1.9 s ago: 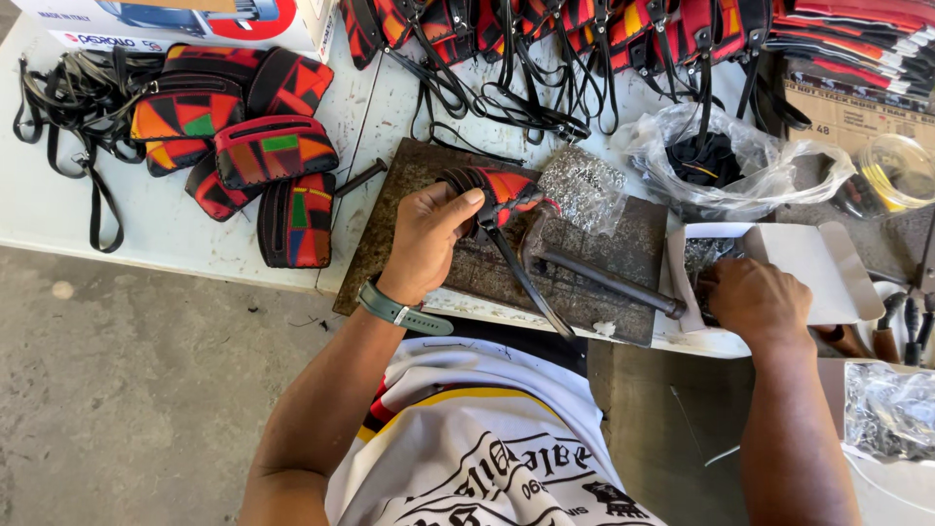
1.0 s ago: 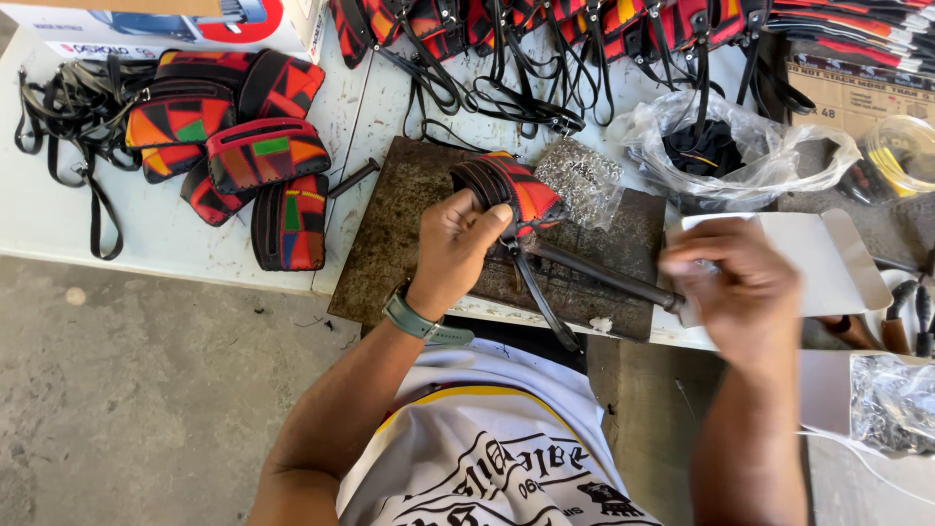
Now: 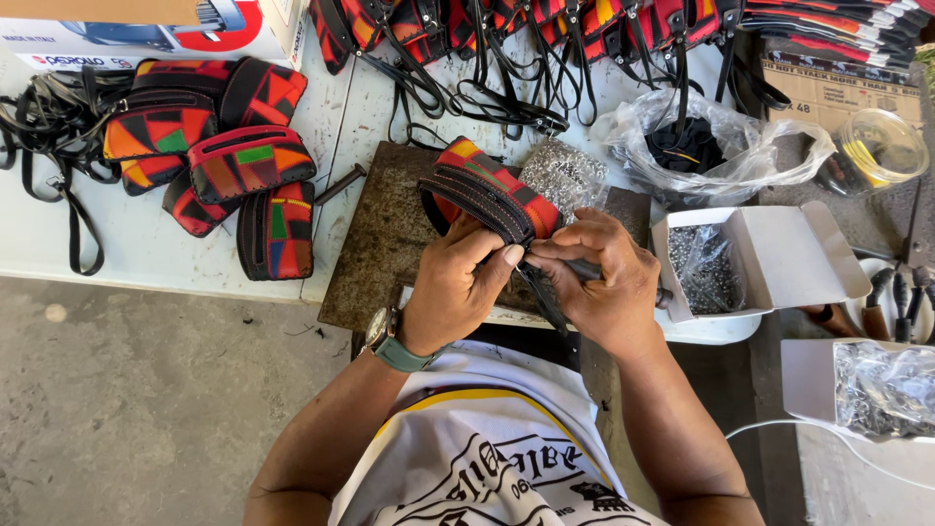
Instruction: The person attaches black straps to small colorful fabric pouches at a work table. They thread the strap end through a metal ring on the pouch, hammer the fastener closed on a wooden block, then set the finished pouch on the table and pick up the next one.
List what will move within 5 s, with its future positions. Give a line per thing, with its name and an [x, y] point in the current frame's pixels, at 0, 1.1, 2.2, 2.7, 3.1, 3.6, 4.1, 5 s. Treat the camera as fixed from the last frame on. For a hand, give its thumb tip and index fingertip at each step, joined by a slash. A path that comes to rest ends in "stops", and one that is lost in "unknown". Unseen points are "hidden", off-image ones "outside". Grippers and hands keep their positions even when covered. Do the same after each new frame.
red patchwork pouch with black wrist strap: [489, 194] [488, 199] [489, 205] [487, 203] [478, 232] [500, 220] [485, 229] [482, 245]
left hand: [517, 250]/[514, 244] [519, 265]/[524, 250] [526, 268]/[523, 258] [525, 277]/[529, 265] [519, 286]/[512, 286] [463, 243]/[474, 223] [487, 230]/[497, 232] [462, 223]/[459, 230]
right hand: [535, 254]/[570, 237] [536, 261]/[574, 238] [540, 275]/[548, 265] [539, 277]/[548, 244] [532, 282]/[532, 252] [534, 292]/[546, 285] [513, 233]/[528, 209] outside

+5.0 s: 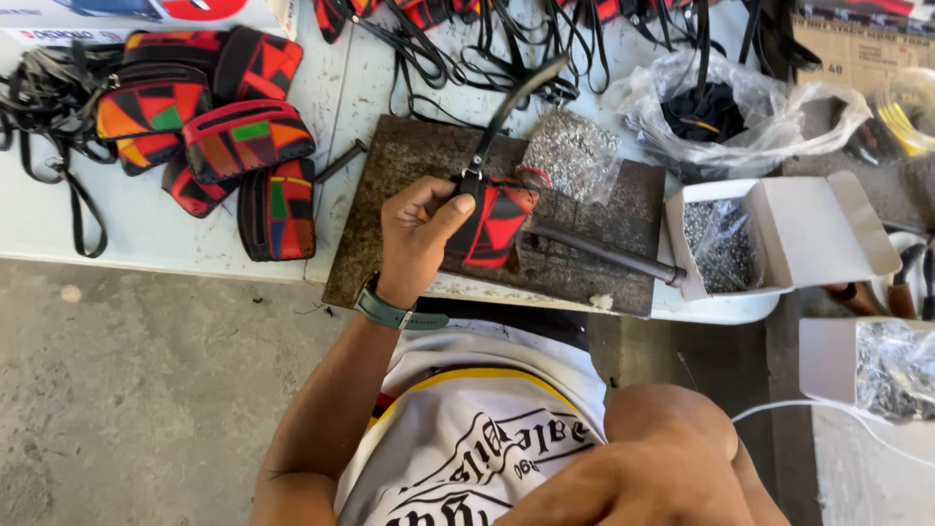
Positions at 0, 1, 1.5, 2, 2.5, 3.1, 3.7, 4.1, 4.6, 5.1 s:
red patchwork pouch with black wrist strap: [488, 222] [475, 194] [489, 193] [501, 192] [490, 193] [480, 187] [480, 289] [396, 351] [374, 324] [391, 324]
short metal rivet punch: [339, 162] [339, 162] [339, 162] [339, 162] [339, 162] [339, 162] [339, 162] [353, 150] [339, 202] [363, 295]
left hand: [467, 199]/[463, 207] [458, 183]/[447, 190] [470, 183]/[460, 189] [489, 179]/[481, 183] [496, 195]/[490, 192] [505, 220]/[497, 212] [468, 237]/[477, 237] [351, 167]/[350, 152] [354, 204]/[342, 195] [384, 300]/[385, 288]
right hand: outside [713, 238]/[721, 233] [732, 216]/[735, 212] [564, 218]/[567, 208] [507, 201]/[535, 162] [519, 212]/[565, 159] [523, 305]/[517, 250] [440, 373]/[438, 347] [404, 349]/[399, 331] [405, 351]/[401, 329]

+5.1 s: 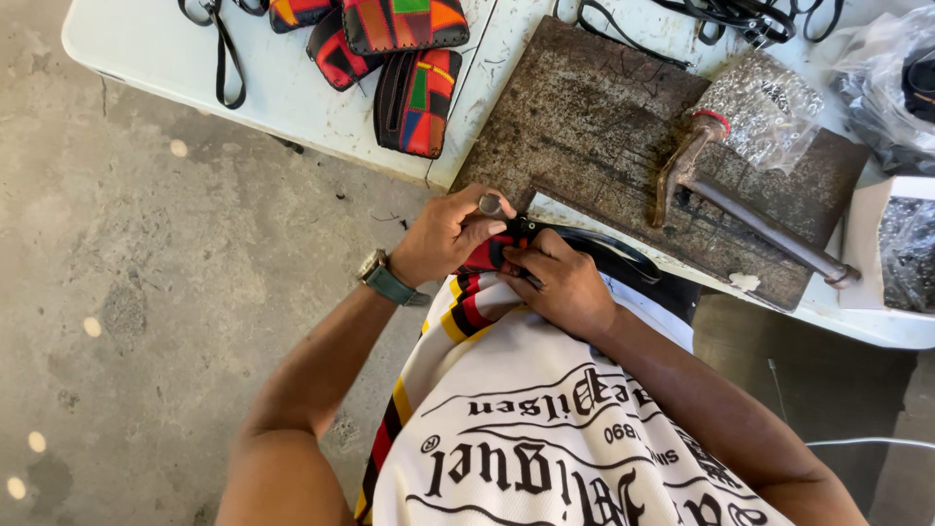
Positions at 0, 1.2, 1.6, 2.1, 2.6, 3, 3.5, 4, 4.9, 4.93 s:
hammer with dark metal handle: [741, 210] hidden [774, 124] [779, 174] stops
short metal rivet punch: [489, 209] [496, 203] [485, 199] [490, 199] [495, 217] [491, 215] [477, 226] [467, 223] [486, 203] [488, 204]
left hand: [500, 221]/[503, 209] [519, 224]/[510, 208] [509, 209]/[509, 196] [496, 203]/[503, 192] [517, 242]/[522, 228] [505, 233]/[508, 218] [489, 238]/[492, 225] [465, 242]/[476, 224] [506, 215]/[504, 204] [505, 218]/[504, 207]

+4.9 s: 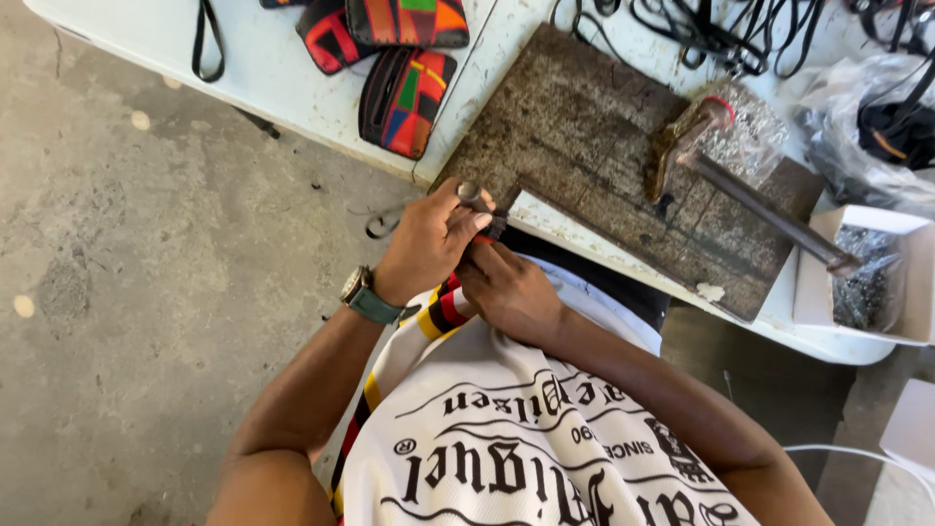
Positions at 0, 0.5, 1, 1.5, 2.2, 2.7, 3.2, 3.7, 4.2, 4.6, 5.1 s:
red patchwork pouch with black wrist strap: [482, 241] [479, 242] [479, 236] [487, 226] [468, 240] [519, 235] [635, 146] [603, 96] [633, 148] [637, 103] [635, 112]
hammer with dark metal handle: [742, 196] [742, 196] [914, 95] [602, 184] [675, 209] stops
short metal rivet punch: [473, 200] [485, 209] [487, 205] [487, 193] [451, 192] [470, 60] [456, 62] stops
left hand: [487, 216]/[486, 205] [481, 226]/[487, 209] [485, 221]/[485, 208] [486, 209]/[484, 199] [464, 202]/[460, 188] [468, 87]/[458, 71] [575, 133]/[577, 76] [561, 108]/[545, 65] [581, 175]/[589, 107] [581, 117]/[568, 38] [586, 130]/[574, 54]
right hand: [474, 288]/[463, 269] [597, 231]/[620, 201] [863, 138]/[857, 145] [613, 210]/[642, 190] [515, 248]/[508, 235] [578, 254]/[598, 236] [691, 153]/[717, 160] outside [713, 179]/[687, 156] [710, 196]/[740, 133] [720, 171]/[713, 139]

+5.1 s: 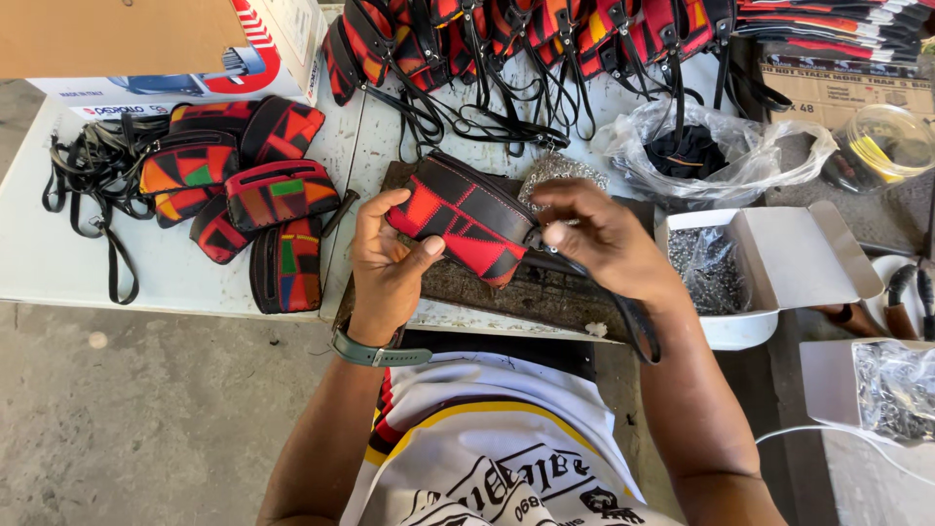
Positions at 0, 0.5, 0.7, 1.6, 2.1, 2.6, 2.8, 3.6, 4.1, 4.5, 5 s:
red patchwork pouch with black wrist strap: [463, 219] [475, 220] [477, 171] outside outside outside outside hidden hidden hidden hidden
red and black patchwork zip pouch without strap: [282, 130] [282, 130] [282, 130] [282, 130] [282, 130] [296, 130] [318, 99] [477, 248] [434, 269] [433, 285] [431, 273]
left hand: [440, 240]/[407, 191] [446, 224]/[423, 179] [445, 220]/[421, 186] [480, 253]/[472, 238] [396, 242]/[388, 229] [307, 125]/[281, 101] [319, 114]/[299, 88] [488, 289]/[494, 242] [421, 273]/[409, 247] [431, 267]/[412, 258] [436, 255]/[419, 233]
right hand: [556, 234]/[545, 210] [524, 255]/[536, 240] [521, 205]/[527, 204] [434, 27]/outside [518, 211]/[522, 204] [518, 278]/[516, 264] [522, 280]/[520, 265] [507, 259]/[491, 238] [569, 192]/[569, 192] [567, 192]/[575, 192] [565, 189]/[574, 186]

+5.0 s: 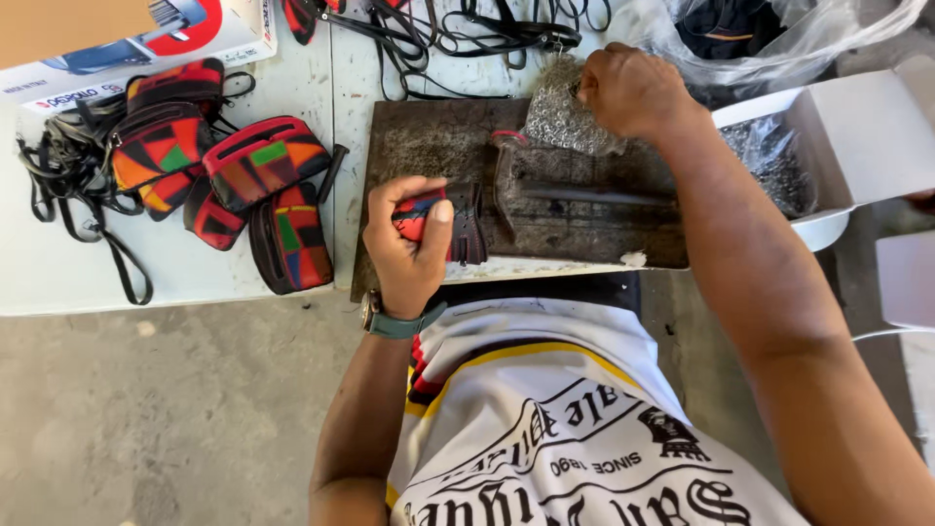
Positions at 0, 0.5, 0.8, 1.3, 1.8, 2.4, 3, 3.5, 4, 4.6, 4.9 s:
red and black patchwork zip pouch without strap: [441, 224] [484, 189] [505, 195] [488, 193] [442, 214] [447, 205] [456, 213] stops
left hand: [442, 202]/[419, 179] [481, 158]/[458, 142] [506, 164]/[483, 152] [504, 181]/[470, 165] [450, 188]/[423, 171] [447, 183]/[428, 169] [458, 196]/[437, 180] stops
right hand: [582, 91]/[592, 86] [549, 158]/[569, 130] [545, 183]/[565, 154] [522, 205]/[535, 171] [580, 98]/[588, 89] [577, 91]/[590, 91] [574, 104]/[585, 95] [586, 97]/[593, 96] [577, 95]/[587, 96] [574, 87]/[595, 86] [580, 98]/[601, 100]

